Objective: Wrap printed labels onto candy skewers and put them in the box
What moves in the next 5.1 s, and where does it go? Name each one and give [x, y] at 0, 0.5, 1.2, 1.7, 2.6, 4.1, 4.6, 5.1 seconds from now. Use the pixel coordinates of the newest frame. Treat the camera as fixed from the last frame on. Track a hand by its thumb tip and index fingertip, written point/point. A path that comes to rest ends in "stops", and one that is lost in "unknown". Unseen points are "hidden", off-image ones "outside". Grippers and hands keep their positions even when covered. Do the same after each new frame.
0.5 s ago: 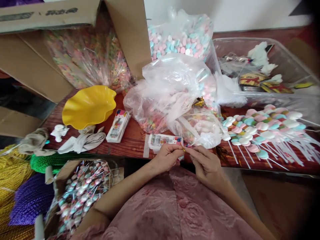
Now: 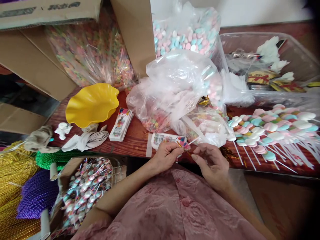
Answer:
pastel candy skewer: [182, 149] [180, 166] [172, 177] [180, 122] hidden hidden hidden hidden
pastel candy skewer: hidden hidden hidden hidden hidden [222, 141] [192, 145] [190, 148]
left hand: [185, 149]/[180, 158] [192, 160]/[187, 165] [186, 188]/[183, 184] [192, 146]/[191, 151] unknown
right hand: [192, 155]/[192, 147] [190, 163]/[189, 166] [189, 179]/[185, 181] [184, 119]/[185, 126] [212, 142]/[205, 140] [255, 151]/[257, 152] [221, 152]/[221, 152] [217, 158]/[217, 159]

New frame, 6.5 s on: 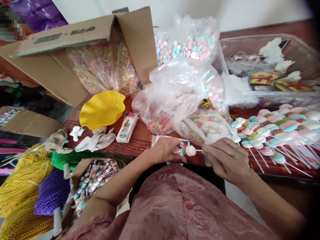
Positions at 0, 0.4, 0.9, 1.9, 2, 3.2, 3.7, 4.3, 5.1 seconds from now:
pastel candy skewer: [179, 150] [181, 151] [183, 152] [193, 151] [196, 155] [179, 167] [186, 166] [194, 166] [195, 162]
printed clear wrapper: [178, 149] [182, 150] [186, 152] [201, 154] [204, 158] [185, 168] [194, 168] [202, 168] [203, 166]
left hand: [186, 162]/[178, 148] [196, 166]/[189, 153] [193, 145]/[192, 145] [195, 145]/[195, 150] [198, 146]/[196, 152] [192, 163]/[185, 168] [196, 168]/[192, 175] [198, 165]/[193, 173] [203, 163]/[195, 170]
right hand: [207, 151]/[201, 152] [200, 153]/[193, 154] [200, 145]/[194, 148] [200, 143]/[193, 143] [200, 143]/[194, 142] [194, 164]/[187, 158] [209, 166]/[207, 170] [256, 159]/[253, 162] [255, 155]/[249, 159]

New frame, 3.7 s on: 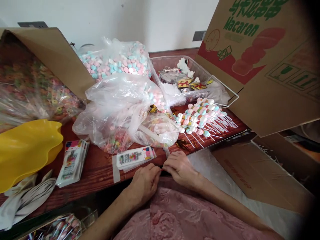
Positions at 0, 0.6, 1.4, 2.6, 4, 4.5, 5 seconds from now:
pastel candy skewer: [149, 174] [157, 169] [154, 166] [161, 167] [143, 157] [139, 157] [138, 157]
printed clear wrapper: [147, 175] [156, 170] [153, 168] [160, 170] [143, 157] [139, 157] [138, 157]
gold twist tie: hidden hidden hidden [184, 144] [148, 151] [154, 132] [140, 150]
left hand: [158, 171]/[158, 179] [159, 167]/[158, 176] [159, 163]/[158, 173] [169, 157]/[170, 154] [148, 157]/[152, 162] [142, 155]/[147, 158] [139, 152]/[140, 160]
right hand: [167, 163]/[168, 167] [197, 141]/[196, 144] [194, 139]/[193, 143] [188, 141]/[185, 142] [150, 145]/[147, 146] [153, 135]/[155, 137] [141, 150]/[138, 150]

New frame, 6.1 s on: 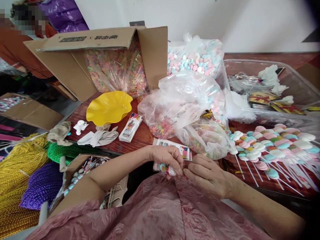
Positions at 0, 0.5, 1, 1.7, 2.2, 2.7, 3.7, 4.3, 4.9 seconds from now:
pastel candy skewer: [169, 170] [172, 175] [190, 132] hidden hidden hidden hidden hidden hidden
pastel candy skewer: hidden hidden hidden hidden hidden hidden [277, 144] [215, 147] [190, 153]
printed clear wrapper: [167, 169] [170, 174] [188, 131] hidden hidden hidden hidden hidden hidden
left hand: [184, 181]/[181, 178] [182, 188]/[183, 182] [198, 168]/[196, 165] [120, 167]/[131, 148] [176, 160]/[179, 156] [176, 152]/[178, 152] [174, 148]/[174, 150] [171, 147]/[171, 149] [175, 150]/[174, 153]
right hand: [193, 179]/[183, 176] [193, 183]/[188, 185] [197, 138]/[195, 145] [138, 160]/[125, 154] [270, 167]/[266, 166] [251, 168]/[244, 169] [297, 158]/[298, 160] [248, 161]/[241, 157] [221, 159]/[212, 157]

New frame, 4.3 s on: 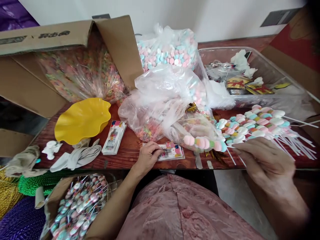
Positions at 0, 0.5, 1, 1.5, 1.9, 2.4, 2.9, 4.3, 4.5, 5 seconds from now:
pastel candy skewer: [204, 143] [181, 153] [180, 153] [179, 163] [179, 161] [177, 162] [176, 147] hidden [166, 178] [174, 163]
printed clear wrapper: [166, 152] [167, 152] [171, 152] [177, 163] [179, 160] [176, 164] [177, 149] hidden [166, 180] [176, 163]
left hand: [162, 150]/[162, 152] [166, 153]/[166, 155] [172, 159]/[174, 147] [191, 178]/[186, 166] [193, 173]/[187, 165] [186, 150]/[183, 154] [176, 138]/[176, 142] [175, 158]/[172, 165] [181, 174]/[172, 180] [180, 162]/[179, 166]
right hand: [237, 152]/[230, 150] [212, 154]/[202, 153] [212, 157]/[202, 156] [204, 160]/[194, 161] [187, 163]/[184, 166] [189, 149]/[183, 152] [179, 146]/[179, 144] [180, 160]/[172, 153] [183, 170]/[178, 170] [208, 158]/[205, 157]

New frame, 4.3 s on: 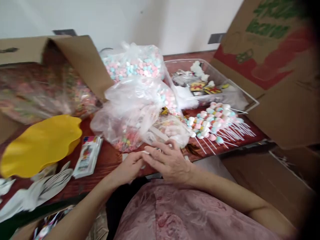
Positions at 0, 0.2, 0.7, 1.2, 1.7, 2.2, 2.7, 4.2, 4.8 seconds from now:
pastel candy skewer: hidden [146, 182] [155, 165] [150, 163] [154, 157] [149, 156] [153, 155] [152, 187] [147, 131]
printed clear wrapper: hidden [144, 184] [155, 165] [150, 163] [154, 157] [149, 156] [153, 155] [150, 188] [147, 131]
gold twist tie: hidden hidden [183, 152] [182, 148] [153, 152] [156, 154] [156, 156] [168, 189] hidden
left hand: [153, 161]/[151, 168] [159, 174]/[153, 183] [159, 163]/[160, 168] [158, 158]/[159, 158] [156, 155]/[160, 160] [152, 150]/[153, 159] [154, 151]/[157, 158] [170, 194]/[167, 195] [166, 147]/[161, 147]
right hand: [156, 161]/[149, 157] [161, 170]/[158, 171] [184, 153]/[182, 153] [189, 151]/[187, 153] [160, 153]/[150, 150] [160, 156]/[158, 153] [159, 157]/[156, 158] [173, 185]/[167, 193] [153, 136]/[153, 143]

